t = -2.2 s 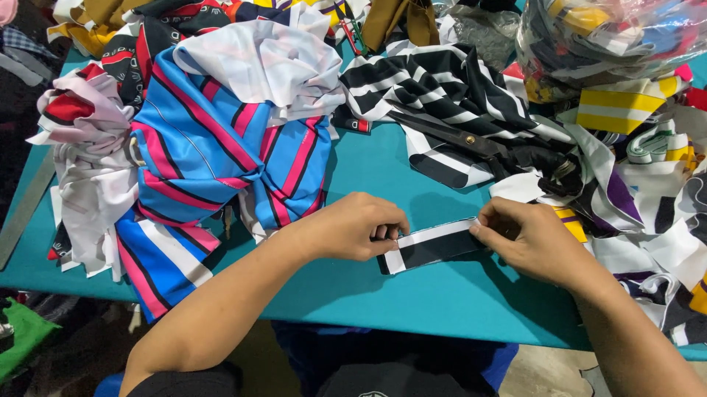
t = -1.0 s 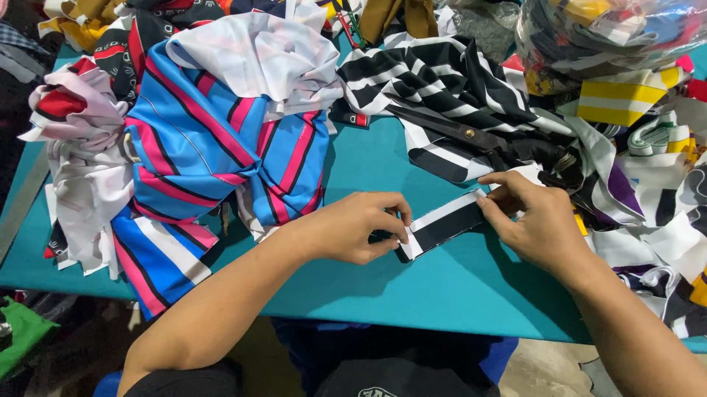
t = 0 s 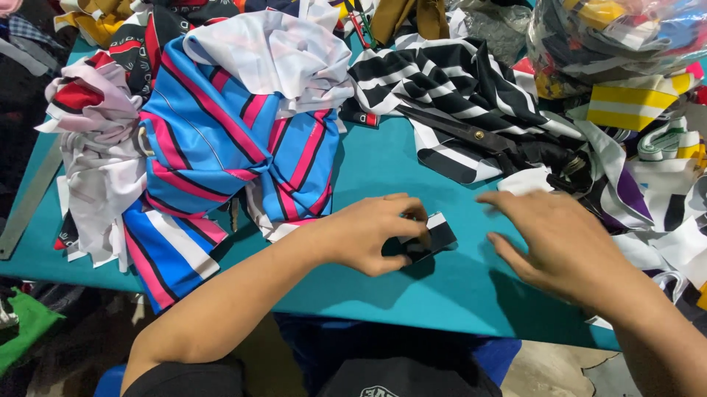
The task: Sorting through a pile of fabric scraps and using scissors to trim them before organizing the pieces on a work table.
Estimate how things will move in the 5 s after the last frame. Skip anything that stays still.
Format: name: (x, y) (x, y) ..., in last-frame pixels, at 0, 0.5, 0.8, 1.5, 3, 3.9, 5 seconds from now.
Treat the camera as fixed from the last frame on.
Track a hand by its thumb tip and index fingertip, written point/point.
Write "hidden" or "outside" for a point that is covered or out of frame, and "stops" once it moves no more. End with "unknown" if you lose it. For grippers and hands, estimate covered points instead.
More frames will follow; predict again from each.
black fabric strip with white edge: (431, 238) (431, 237) (432, 237) (429, 228) (438, 216) (435, 233) (431, 228)
left hand: (402, 258)/(417, 245) (417, 244)/(423, 233) (414, 242)/(422, 233) (424, 235)/(431, 226) (422, 209)/(424, 205) (439, 232)/(436, 207) (438, 231)/(420, 230)
right hand: (488, 243)/(481, 206) (504, 204)/(469, 160) (467, 212)/(459, 200) (447, 229)/(442, 222) (444, 227)/(434, 211) (440, 232)/(437, 228) (448, 217)/(443, 211)

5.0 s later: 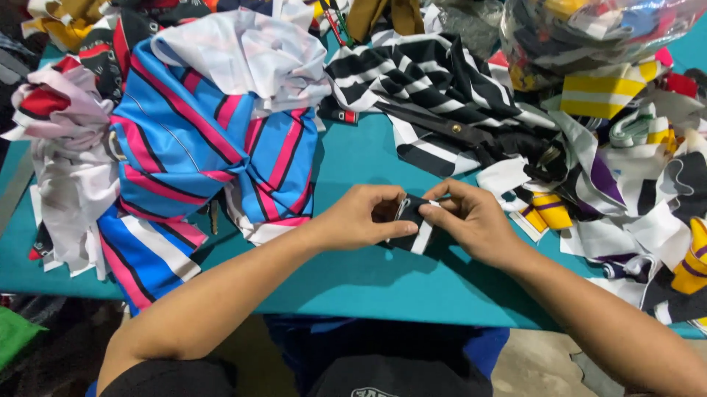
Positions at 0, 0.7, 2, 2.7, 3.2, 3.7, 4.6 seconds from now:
left hand: (417, 225)/(400, 225) (417, 229)/(393, 230) (405, 213)/(411, 207) (401, 205)/(408, 204) (405, 217)/(406, 209) (407, 219)/(407, 212) (407, 223)/(401, 211)

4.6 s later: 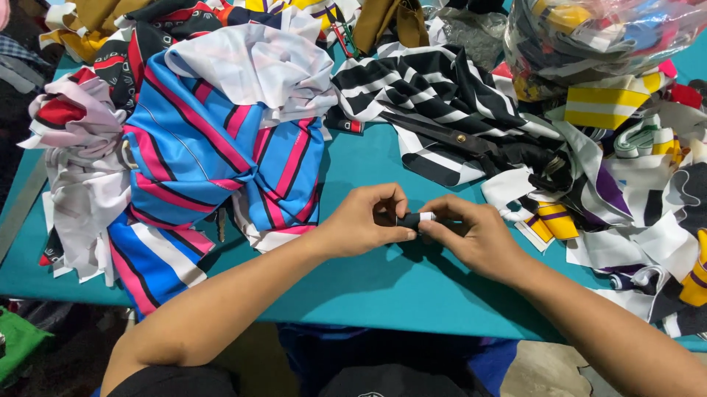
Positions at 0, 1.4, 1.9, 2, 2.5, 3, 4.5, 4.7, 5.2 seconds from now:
black fabric strip with white edge: (415, 221) (571, 131) hidden hidden hidden hidden hidden hidden hidden
large black scissors: (465, 139) (465, 139) (465, 139) (465, 139) (465, 139) (465, 139) (502, 159) (515, 151) (576, 123)
black and white striped cloth: (436, 95) (436, 95) (436, 95) (436, 95) (436, 95) (436, 95) (436, 95) (436, 95) (446, 114)
left hand: (411, 232)/(406, 219) (527, 163)/(523, 172) (526, 191)/(514, 201) (526, 193)/(514, 203) (529, 190)/(520, 197) (525, 191)/(521, 188) (526, 183)/(520, 185) (528, 193)/(525, 194) (510, 180)/(515, 153)
right hand: (427, 226)/(420, 216) (581, 137)/(580, 121) unknown

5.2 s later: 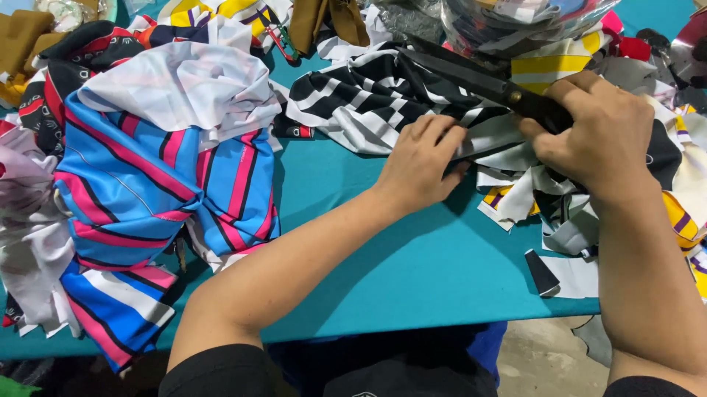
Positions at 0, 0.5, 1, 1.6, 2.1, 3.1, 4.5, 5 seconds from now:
large black scissors: (515, 97) (530, 87) (504, 108) (494, 124) stops
black and white striped cloth: (392, 105) (418, 135) (408, 186) (383, 186) (370, 167) (382, 199) (370, 156) (370, 156)
left hand: (464, 162)/(463, 136) (394, 219)/(403, 226) (363, 204)/(340, 154) (325, 221)/(299, 188) (268, 86)/(264, 71) (328, 113)/(320, 118) (486, 253)/(536, 190) (479, 220)/(498, 211)
right hand: (523, 125)/(552, 92) (531, 112)/(562, 82) (512, 129)/(536, 102) (449, 188)/(446, 152) (435, 224)/(432, 229) (417, 199)/(411, 152) (451, 267)/(431, 254) (426, 252)/(438, 266)

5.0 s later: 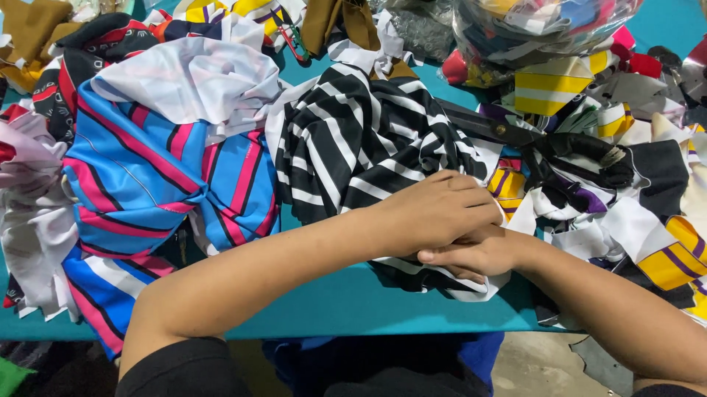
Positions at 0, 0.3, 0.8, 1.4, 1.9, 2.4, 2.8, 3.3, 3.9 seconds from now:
black and white striped cloth: (376, 152) (376, 152) (376, 152) (376, 152) (376, 152) (376, 152) (376, 152) (394, 179) (376, 163)
left hand: (481, 227)/(500, 219) (472, 265)/(502, 233) (453, 246)/(492, 193) (519, 203)/(563, 154) (484, 233)/(534, 215) (464, 283)/(505, 226) (354, 164)/(382, 161) (370, 214)/(374, 193) (475, 212)/(503, 199)
right hand: (426, 256)/(437, 271) (417, 259)/(421, 265) (428, 245)/(432, 248) (481, 220)/(483, 221) (459, 207)/(448, 203) (433, 281)/(441, 289) (470, 214)/(467, 203) (509, 217)/(499, 217) (429, 257)/(414, 232)

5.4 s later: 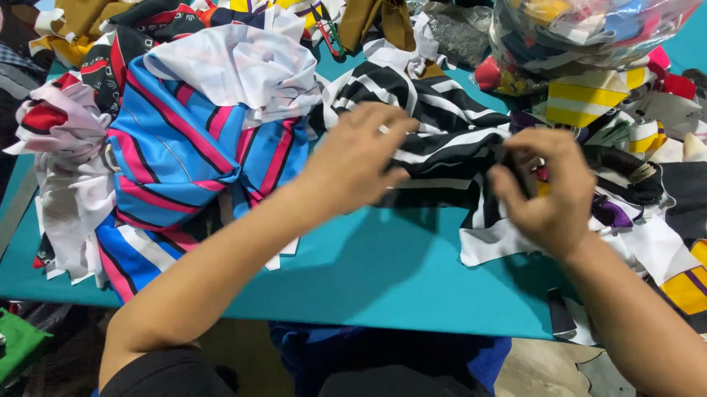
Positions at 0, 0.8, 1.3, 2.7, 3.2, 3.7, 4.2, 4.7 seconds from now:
black and white striped cloth: (436, 143) (411, 145) (411, 145) (411, 145) (411, 145) (411, 145) (411, 145) (424, 133)
left hand: (409, 178)/(414, 129) (620, 295)/(556, 244) (543, 270)/(522, 197) (504, 184)/(544, 111) (521, 208)/(571, 181) (505, 245)/(519, 222) (467, 217)/(455, 189) (332, 129)/(352, 105)
right hand: (497, 169)/(512, 146) (517, 214)/(488, 199) (504, 193)/(498, 120) (481, 212)/(474, 187) (470, 242)/(460, 255) (467, 268)/(461, 259) (455, 228)/(463, 224) (514, 147)/(510, 157)

